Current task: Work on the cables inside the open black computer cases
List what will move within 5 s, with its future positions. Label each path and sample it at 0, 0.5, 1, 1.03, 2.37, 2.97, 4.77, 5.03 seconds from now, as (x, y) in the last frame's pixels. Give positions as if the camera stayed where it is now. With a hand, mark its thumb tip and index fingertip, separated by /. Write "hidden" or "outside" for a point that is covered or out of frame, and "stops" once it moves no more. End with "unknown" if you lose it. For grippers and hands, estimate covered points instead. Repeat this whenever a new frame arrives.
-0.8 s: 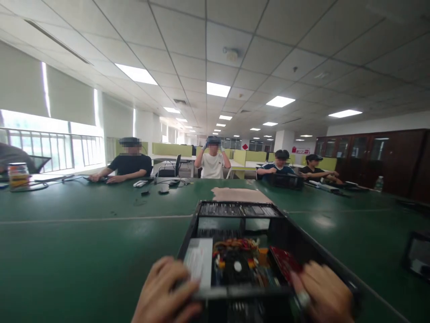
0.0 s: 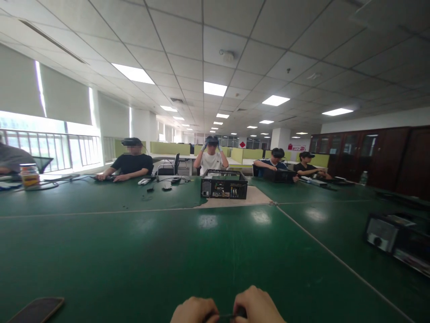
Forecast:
open black computer case with mesh panel: (400, 240) (368, 239) (303, 260) (303, 261) (260, 261) stops
small screwdriver: (227, 317) hidden hidden hidden (299, 292) hidden hidden hidden
right hand: (236, 322)/(233, 321) (309, 235)/(313, 245) (295, 252)/(307, 265) (293, 256)/(305, 265) (292, 307)/(314, 320) (254, 255)/(255, 257) (274, 282)/(270, 271) (270, 280)/(267, 269)

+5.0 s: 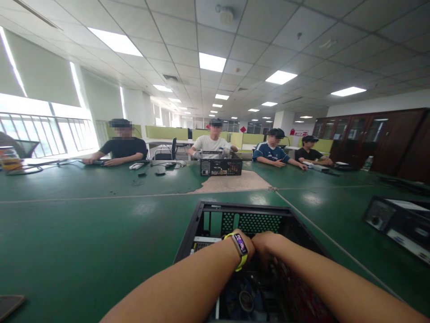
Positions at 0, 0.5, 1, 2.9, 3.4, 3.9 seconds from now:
open black computer case with mesh panel: (250, 267) (250, 267) (234, 238) (198, 164) stops
open black computer case with silver rear panel: (401, 229) (401, 229) (401, 229) hidden hidden (312, 241)
right hand: (264, 278)/(262, 265) (273, 287)/(271, 279) (236, 233)/(235, 221) unknown

